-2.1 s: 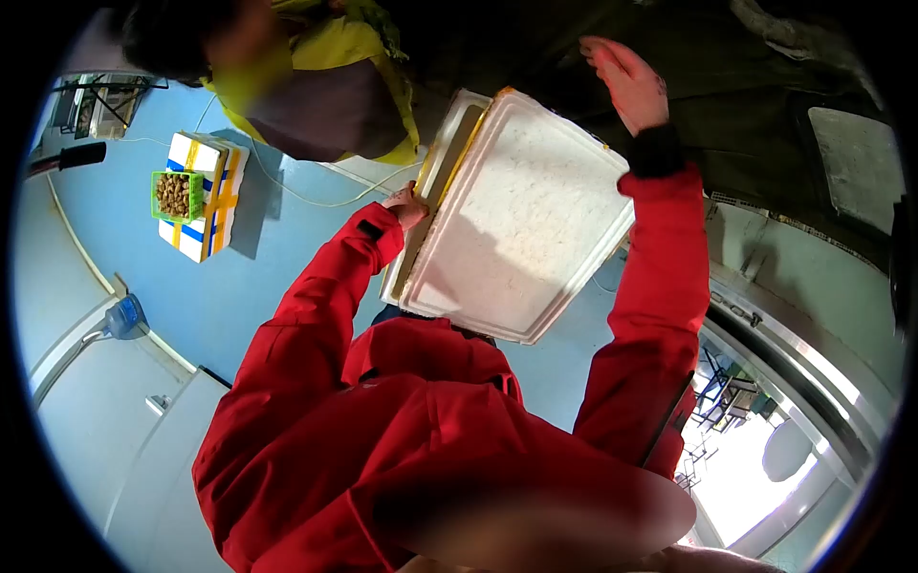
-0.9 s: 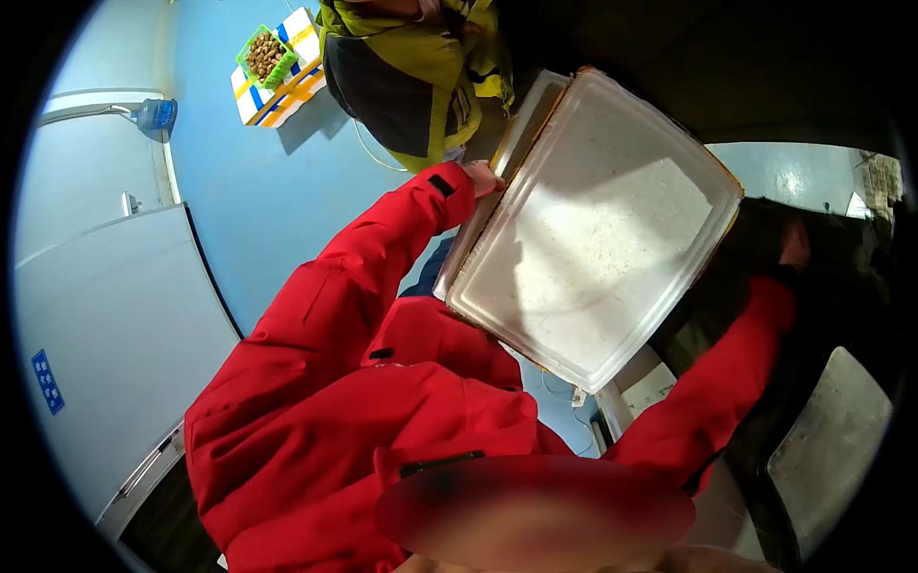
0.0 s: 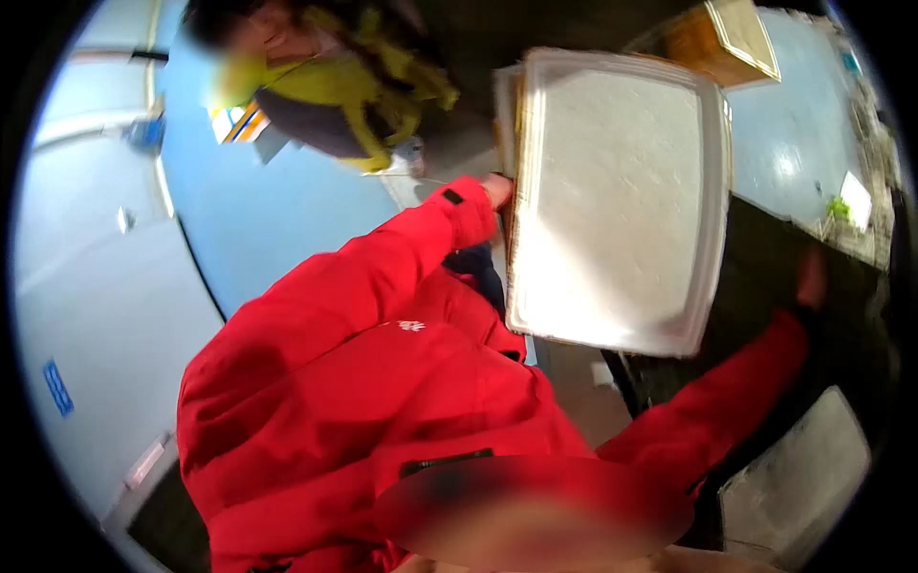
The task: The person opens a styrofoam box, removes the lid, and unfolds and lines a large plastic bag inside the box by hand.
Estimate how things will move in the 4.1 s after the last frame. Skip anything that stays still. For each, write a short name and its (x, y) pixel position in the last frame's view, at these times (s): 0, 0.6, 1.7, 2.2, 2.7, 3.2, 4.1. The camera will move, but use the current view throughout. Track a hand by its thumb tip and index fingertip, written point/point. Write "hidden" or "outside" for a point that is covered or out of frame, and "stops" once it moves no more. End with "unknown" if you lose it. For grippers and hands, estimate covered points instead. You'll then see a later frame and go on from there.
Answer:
white styrofoam box: (508, 143) (551, 222) (746, 116) (790, 157) (799, 151) (824, 113) (843, 61)
styrofoam lid with yellow tape: (617, 201) (638, 173) (790, 106) (824, 168) (825, 168) (840, 159) (862, 106)
dark green door curtain with window: (796, 308) (763, 393) (654, 450) (643, 417) (674, 360) hidden hidden
left hand: (504, 196)/(503, 194) (534, 196)/(530, 200) (751, 86)/(748, 88) (809, 136)/(802, 138) (810, 136)/(802, 134) (822, 130)/(824, 127) (847, 85)/(843, 84)
right hand: (815, 263)/(810, 249) (822, 335)/(824, 327) (646, 423)/(642, 418) (597, 372)/(598, 371) (694, 264)/(689, 257) (844, 223)/(837, 220) (872, 140)/(869, 141)

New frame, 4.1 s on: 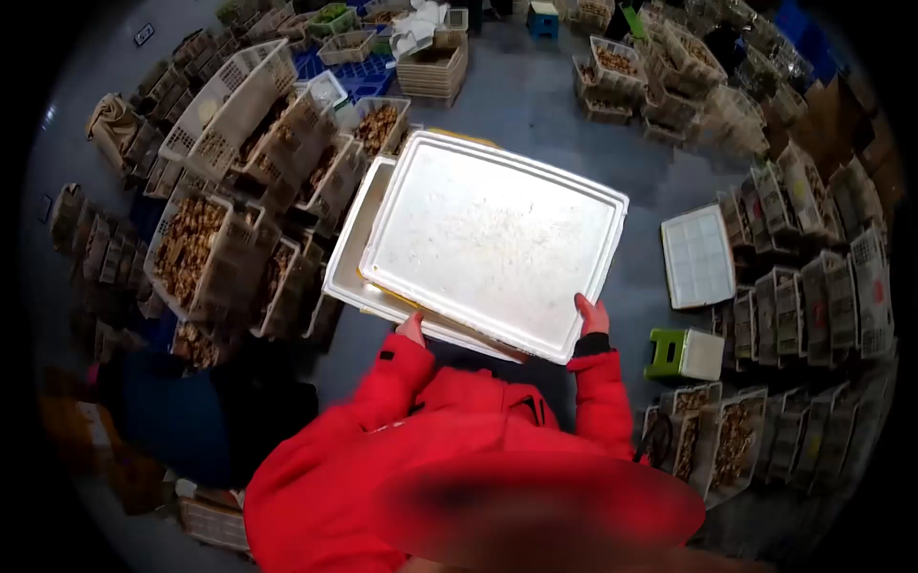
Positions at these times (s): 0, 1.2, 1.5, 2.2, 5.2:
white styrofoam box: (361, 272) (481, 92) (493, 90) (483, 67) hidden
styrofoam lid with yellow tape: (495, 244) (609, 4) outside outside outside
left hand: (416, 308)/(415, 310) (508, 42)/(512, 50) (521, 54)/(515, 59) (526, 7)/(530, 10) unknown
right hand: (581, 294)/(581, 290) (634, 23)/(639, 29) (617, 1)/(622, 4) outside outside

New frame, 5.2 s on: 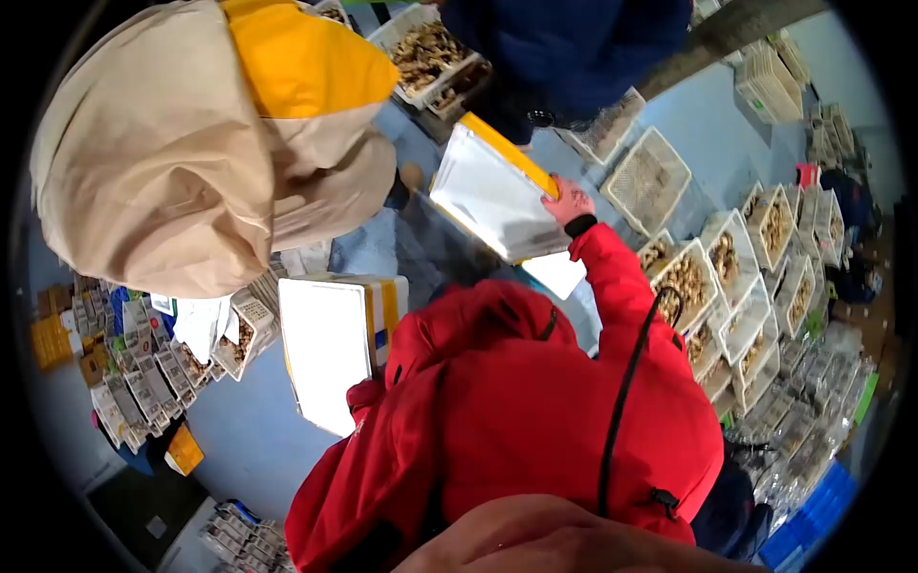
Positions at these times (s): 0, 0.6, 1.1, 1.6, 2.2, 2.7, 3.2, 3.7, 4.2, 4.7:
white styrofoam box: hidden hidden hidden (352, 355) (378, 339) (335, 341) (305, 340) stops
styrofoam lid with yellow tape: (496, 189) (660, 190) (658, 120) (622, 115) hidden hidden hidden hidden hidden hidden
white plastic liner sheet: (201, 318) (201, 318) (201, 318) (201, 318) (201, 318) (201, 318) (201, 318) (191, 315) (196, 354) (290, 382)
right hand: (546, 197)/(554, 176) (699, 221)/(710, 222) (648, 163)/(657, 159) (518, 133)/(516, 136) (377, 258)/(378, 247) (347, 265)/(353, 265) (257, 291)/(255, 290) (188, 301)/(176, 285) (207, 371)/(206, 368) (255, 357)/(259, 348)

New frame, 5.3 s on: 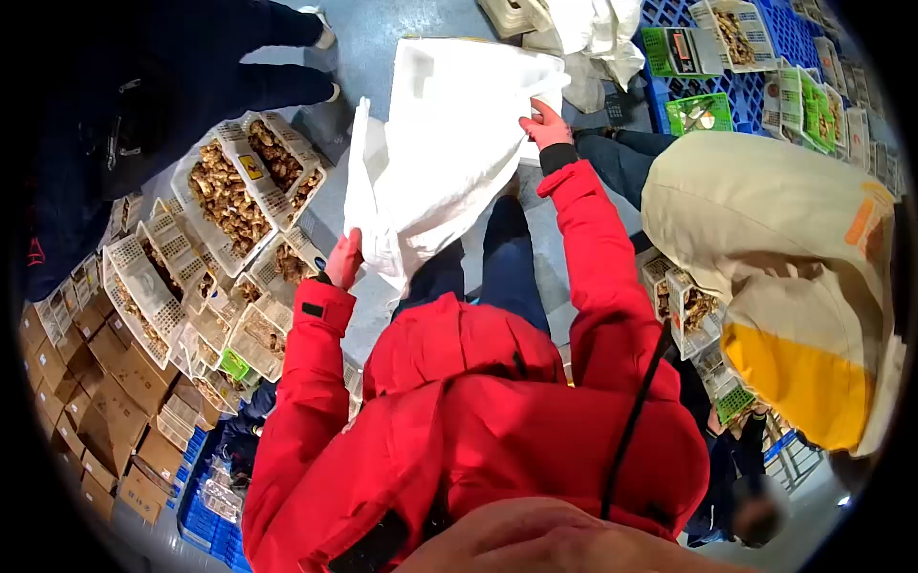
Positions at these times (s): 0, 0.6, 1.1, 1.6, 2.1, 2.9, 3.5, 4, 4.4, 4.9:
white plastic liner sheet: (430, 179) (480, 132) (477, 118) (468, 123) (474, 124) (473, 124) (498, 88) stops
white plastic liner sheet: (588, 29) (588, 29) (588, 29) (588, 29) (588, 29) (588, 29) (578, 0) (442, 30) (412, 104) (390, 80)
left hand: (364, 235)/(368, 230) (416, 172)/(403, 160) (426, 139)/(422, 136) (416, 147)/(403, 136) (421, 135)/(417, 128) (400, 147)/(389, 135) (415, 166)/(411, 164) (409, 78)/(420, 85) (395, 119)/(399, 122) (335, 91)/(343, 89)
right hand: (521, 121)/(531, 102) (537, 157)/(556, 154) (528, 140)/(528, 129) (513, 136)/(520, 127) (494, 168)/(503, 175) (538, 138)/(552, 136) (568, 29)/(583, 17) (459, 145)/(455, 136) (487, 139)/(483, 132) (494, 78)/(479, 64)

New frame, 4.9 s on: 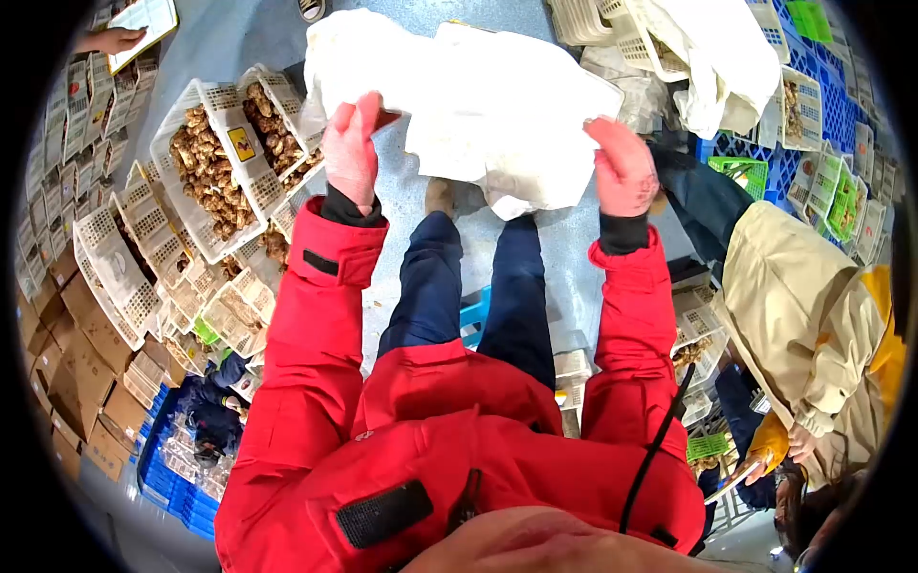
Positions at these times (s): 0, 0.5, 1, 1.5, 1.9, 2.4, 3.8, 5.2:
white plastic liner sheet: (459, 107) (454, 131) (455, 127) (459, 119) (449, 116) (439, 104) (461, 108) (463, 105)
left hand: (374, 105)/(386, 102) (412, 178)/(406, 181) (405, 145)/(394, 142) (374, 125)/(352, 134) (388, 119)/(384, 116) (391, 93)/(366, 88) (432, 85)/(417, 80) (470, 115)/(470, 111)
right hand: (603, 153)/(593, 130) (530, 166)/(544, 160) (506, 125)/(516, 117) (524, 111)/(529, 92) (497, 134)/(505, 117) (482, 117)/(484, 107) (487, 122)/(495, 103) (503, 127)/(503, 109)

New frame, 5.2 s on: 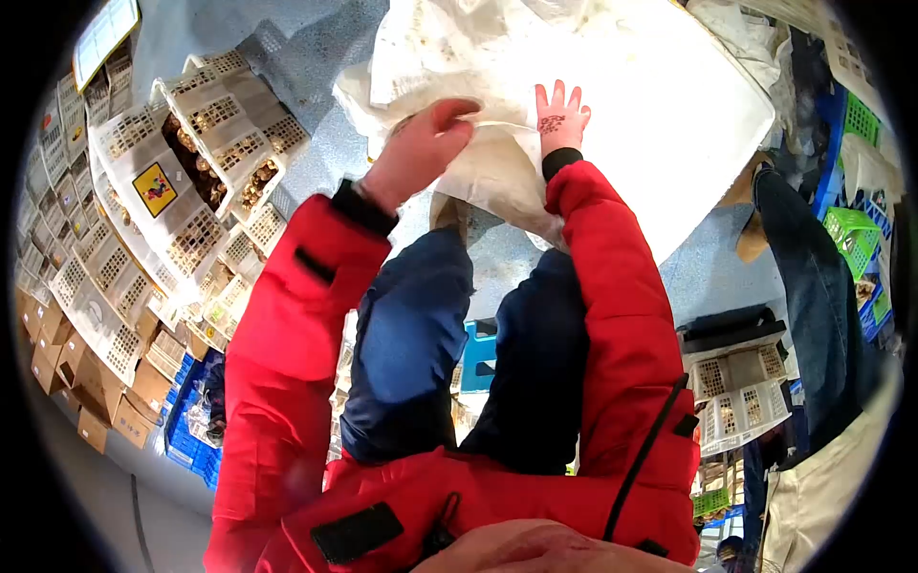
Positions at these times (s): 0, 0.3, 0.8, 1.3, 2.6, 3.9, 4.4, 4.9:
white plastic liner sheet: (466, 86) (469, 86) (458, 92) (399, 87) (447, 44) stops
white plastic liner sheet: hidden hidden hidden hidden hidden (445, 162) (679, 308) (611, 146)
left hand: (460, 121)/(466, 108) (448, 147)/(448, 140) (326, 131)/(353, 154) (314, 134)/(318, 122) (359, 269)/(379, 243) outside unknown
right hand: (546, 118)/(548, 87) (539, 128)/(550, 86) (528, 117)/(535, 85) (492, 154)/(474, 146) unknown

